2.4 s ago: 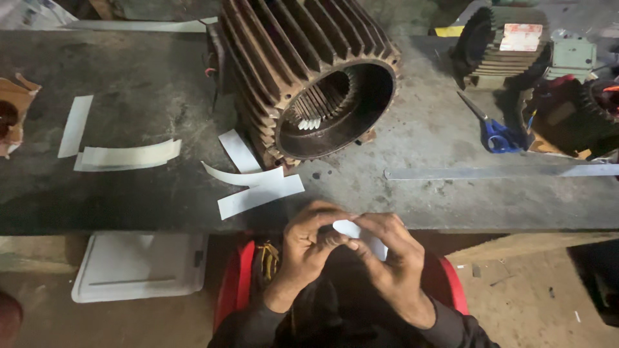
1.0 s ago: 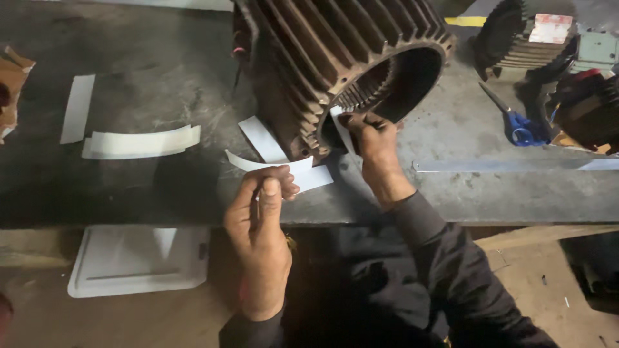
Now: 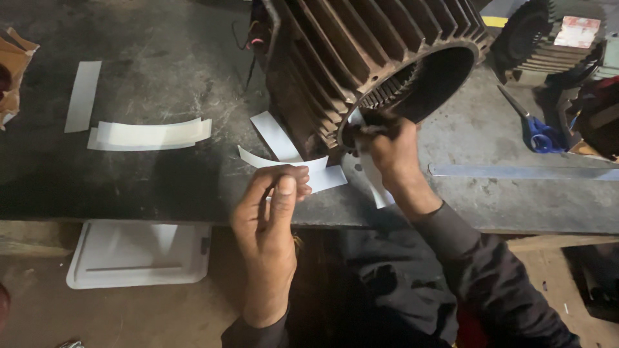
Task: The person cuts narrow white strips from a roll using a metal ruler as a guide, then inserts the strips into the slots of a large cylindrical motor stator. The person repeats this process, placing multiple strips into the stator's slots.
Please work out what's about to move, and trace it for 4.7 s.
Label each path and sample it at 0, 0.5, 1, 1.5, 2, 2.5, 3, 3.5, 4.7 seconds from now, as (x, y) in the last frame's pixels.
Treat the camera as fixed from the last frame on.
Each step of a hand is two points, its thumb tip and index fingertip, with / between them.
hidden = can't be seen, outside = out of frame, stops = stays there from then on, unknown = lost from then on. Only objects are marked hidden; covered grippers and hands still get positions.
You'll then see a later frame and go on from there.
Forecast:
white insulation paper strip: (369, 164) (361, 142) (362, 191) (368, 203) (357, 182) (361, 144) (364, 141) (367, 151) (377, 157)
left hand: (288, 184)/(301, 175) (317, 179)/(327, 172) (350, 196)/(350, 169) (355, 204)/(360, 185) (345, 184)/(343, 163) (314, 176)/(311, 156) (326, 176)/(326, 156) (374, 191)/(360, 170) (392, 191)/(375, 166)
right hand: (357, 128)/(358, 114) (361, 126)/(358, 117) (365, 212)/(374, 168) (367, 221)/(375, 184) (359, 193)/(364, 176) (363, 120)/(361, 114) (363, 112)/(361, 115) (361, 103)/(372, 101) (362, 128)/(366, 117)

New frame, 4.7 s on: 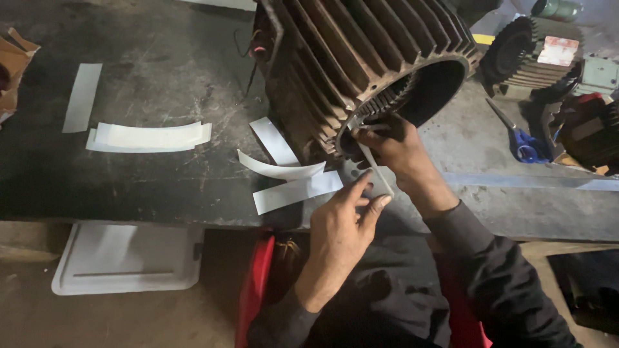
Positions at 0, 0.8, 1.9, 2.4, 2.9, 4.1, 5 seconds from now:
white insulation paper strip: (372, 163) (371, 159) (358, 152) (352, 155) (331, 162) (340, 150) (329, 126)
left hand: (387, 196)/(371, 173) (374, 194)/(361, 173) (315, 195)/(306, 175) (347, 186)/(334, 158) (327, 169)/(320, 160) (299, 175)/(288, 167) (245, 155)/(237, 140)
right hand: (358, 135)/(362, 125) (359, 142)/(361, 142) (356, 180)/(362, 154) (351, 200)/(375, 157) (401, 188)/(414, 158) (322, 174)/(348, 147) (323, 134)/(329, 139)

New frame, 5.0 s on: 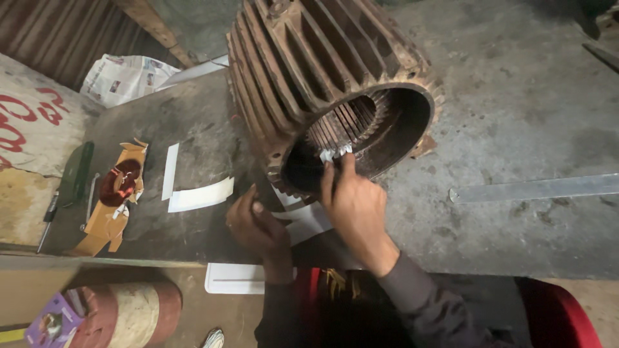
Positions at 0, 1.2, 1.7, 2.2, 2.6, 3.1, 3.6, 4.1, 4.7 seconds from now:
white insulation paper strip: (327, 158) (337, 169) stops
left hand: (258, 201)/(254, 187) (255, 215)/(252, 199) (247, 203)/(247, 188) (247, 201)/(246, 188) (248, 220)/(248, 205) (247, 206)/(243, 191) (249, 222)/(251, 206) (248, 217)/(248, 202) (251, 224)/(249, 209)
right hand: (328, 165)/(341, 165) (372, 186)/(382, 173) (387, 199)/(395, 186) (389, 219)/(397, 208) (356, 179)/(381, 152) (375, 195)/(391, 177) (392, 215)/(405, 200) (397, 195)/(409, 181) (367, 179)/(389, 152)

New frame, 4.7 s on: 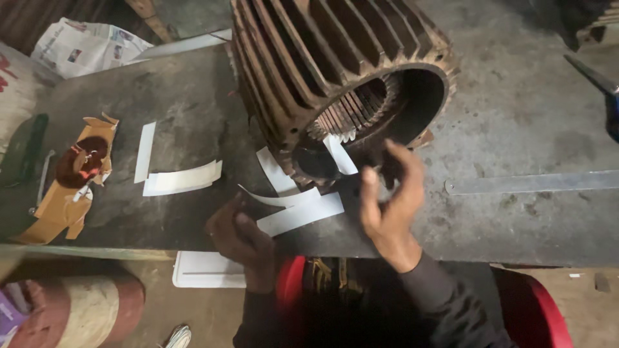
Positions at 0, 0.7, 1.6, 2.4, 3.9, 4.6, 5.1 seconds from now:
white insulation paper strip: (339, 155) (336, 145) (338, 150) (337, 147) (333, 141) (328, 138) (322, 144)
left hand: (239, 211)/(237, 196) (239, 193)/(234, 177) (248, 197)/(249, 183) (253, 193)/(252, 179) (255, 192)/(258, 180) (254, 190)/(253, 180) (199, 1)/(238, 33)
right hand: (365, 168)/(389, 142) (339, 160)/(358, 139) (341, 173)/(354, 173) (346, 178)/(355, 157) (335, 149)/(358, 145) (326, 144)/(349, 146) (323, 156)/(343, 155)

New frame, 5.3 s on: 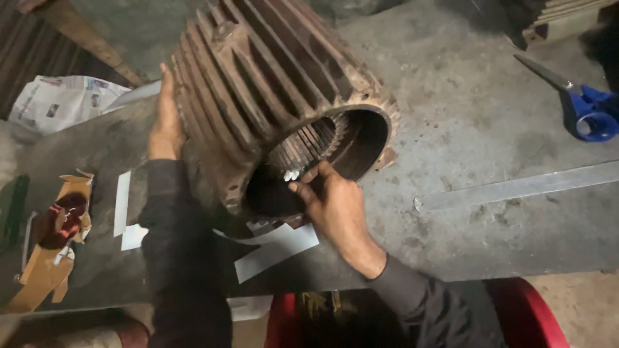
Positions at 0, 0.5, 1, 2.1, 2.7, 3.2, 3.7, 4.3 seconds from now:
curved white insulation paper strip: (255, 240) (255, 240) (255, 240) (255, 240) (251, 239) (406, 303) (430, 347) (407, 305)
left hand: (156, 33)/(204, 41) (166, 34)/(208, 25) (178, 98)/(216, 87) (116, 115)/(145, 105) (242, 258)/(243, 243) (380, 259)/(382, 248) (395, 253)/(391, 239) (413, 301)/(409, 247)
right hand: (292, 186)/(308, 180) (298, 191)/(313, 183) (304, 198)/(320, 188) (323, 255)/(323, 231) (309, 229)/(301, 213) (412, 298)/(420, 260) (420, 287)/(432, 274) (421, 296)/(420, 284)

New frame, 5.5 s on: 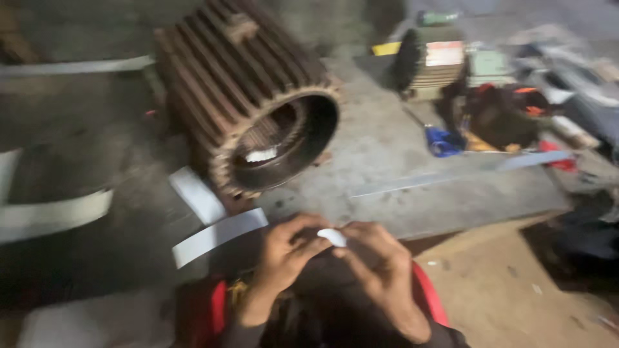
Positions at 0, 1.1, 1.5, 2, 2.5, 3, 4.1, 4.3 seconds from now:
curved white insulation paper strip: (333, 237) (357, 252) (336, 264) (340, 260) (331, 255) (319, 185) stops
left hand: (325, 241)/(326, 227) (313, 254)/(312, 246) (317, 263)/(319, 247) (324, 266)/(323, 254) (331, 266)/(331, 241) (237, 208)/(240, 188) (144, 149)/(142, 131) (102, 29)/(104, 11)
right hand: (336, 253)/(343, 227) (329, 268)/(333, 232) (335, 291)/(326, 252) (340, 284)/(331, 251) (335, 269)/(341, 244) (294, 172)/(300, 160) (298, 171)/(304, 158) (294, 169)/(307, 157)

